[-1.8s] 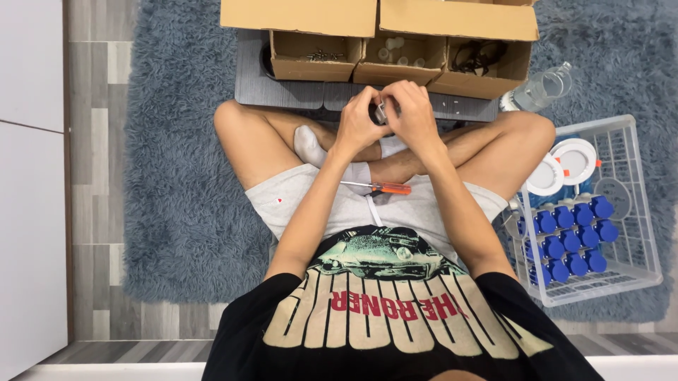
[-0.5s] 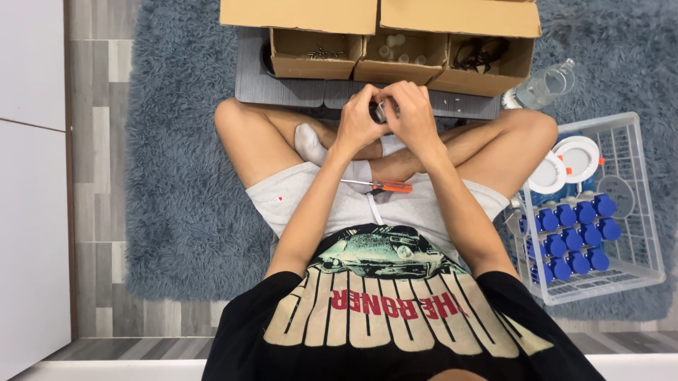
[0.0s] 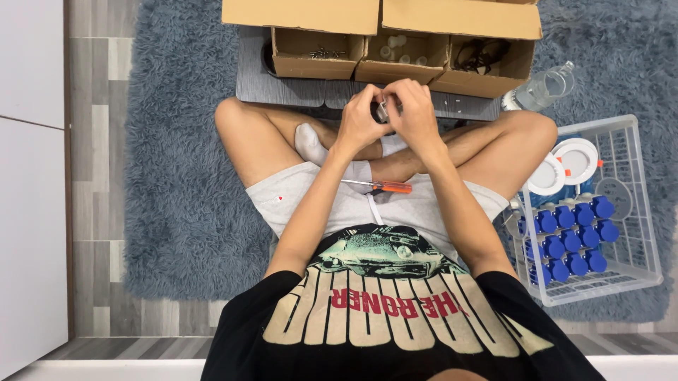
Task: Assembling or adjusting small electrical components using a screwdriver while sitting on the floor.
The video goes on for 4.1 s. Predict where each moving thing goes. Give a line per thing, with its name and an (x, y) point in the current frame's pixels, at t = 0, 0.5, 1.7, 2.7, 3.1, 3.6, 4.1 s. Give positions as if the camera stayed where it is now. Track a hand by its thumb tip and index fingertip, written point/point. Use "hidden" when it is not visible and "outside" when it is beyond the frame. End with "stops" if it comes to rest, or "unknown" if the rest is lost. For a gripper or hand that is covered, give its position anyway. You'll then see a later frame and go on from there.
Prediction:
white plastic socket housing: (381, 110) (383, 112) (381, 114) (381, 111) (381, 112) (381, 111) (387, 123)
right hand: (388, 98)/(382, 97) (389, 98)/(383, 97) (387, 99)/(383, 98) (387, 99)/(382, 98) (387, 98)/(382, 99) (388, 99)/(383, 99) (418, 96)/(417, 93)

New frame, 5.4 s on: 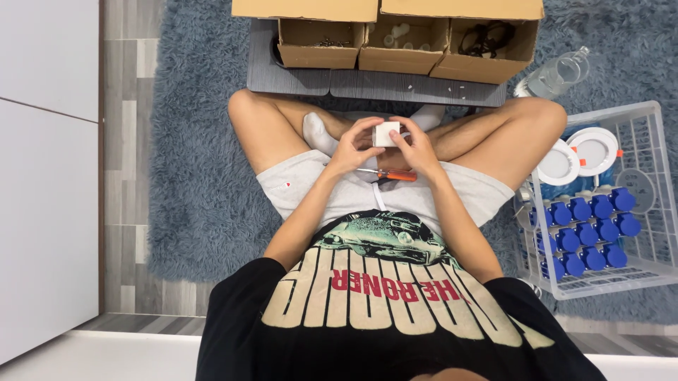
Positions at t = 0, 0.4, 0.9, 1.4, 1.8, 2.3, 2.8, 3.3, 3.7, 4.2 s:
left hand: (386, 151)/(383, 120) (377, 131)/(376, 115) (389, 147)/(384, 114) (391, 148)/(384, 116) (384, 140)/(382, 119) (384, 142)/(383, 122) (385, 143)/(379, 117) (383, 139)/(384, 120) (388, 149)/(382, 117) (387, 148)/(382, 117)

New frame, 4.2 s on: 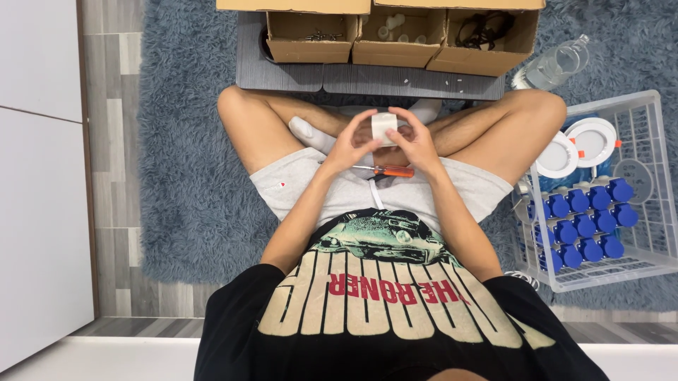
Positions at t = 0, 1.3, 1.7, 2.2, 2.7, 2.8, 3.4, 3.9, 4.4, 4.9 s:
white plastic socket housing: (383, 129) (382, 133) (391, 126) (448, 34) outside outside outside stops
white industrial socket with blue cap: (612, 247) (612, 247) (612, 247) (612, 247) (612, 247) (612, 247) (612, 247) (612, 247) (584, 255) (589, 259)
left hand: (382, 144)/(376, 111) (384, 148)/(379, 119) (393, 149)/(388, 109) (389, 131)/(393, 103) (386, 139)/(388, 123) (387, 138)/(388, 122) (403, 139)/(391, 124) (401, 136)/(384, 132) (397, 139)/(380, 132) (396, 147)/(384, 136)
right hand: (387, 132)/(390, 110) (394, 133)/(388, 114) (397, 138)/(403, 100) (457, 56)/(469, 20) outside outside (525, 77)/(548, 50) (563, 241)/(580, 249) (551, 255)/(582, 255) (573, 252)/(597, 258)

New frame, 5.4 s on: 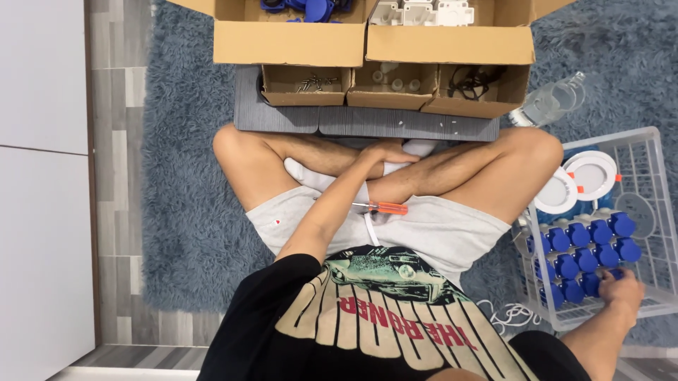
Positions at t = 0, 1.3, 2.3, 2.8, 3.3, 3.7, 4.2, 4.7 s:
white industrial socket with blue cap: (614, 277) (473, 143) (410, 125) (387, 128) (377, 125) (381, 121) stops
left hand: (418, 162)/(402, 152) (397, 145)/(377, 141) (395, 151)/(394, 122) (386, 137)/(384, 111) (371, 119)/(378, 107) (387, 114)/(371, 112) (380, 116)/(379, 107) (377, 117)/(384, 105)
right hand: (607, 273)/(622, 269) (482, 151)/(484, 131) (398, 156)/(409, 120) (406, 141)/(412, 121) (408, 131)/(414, 113) (377, 130)/(391, 99) stops

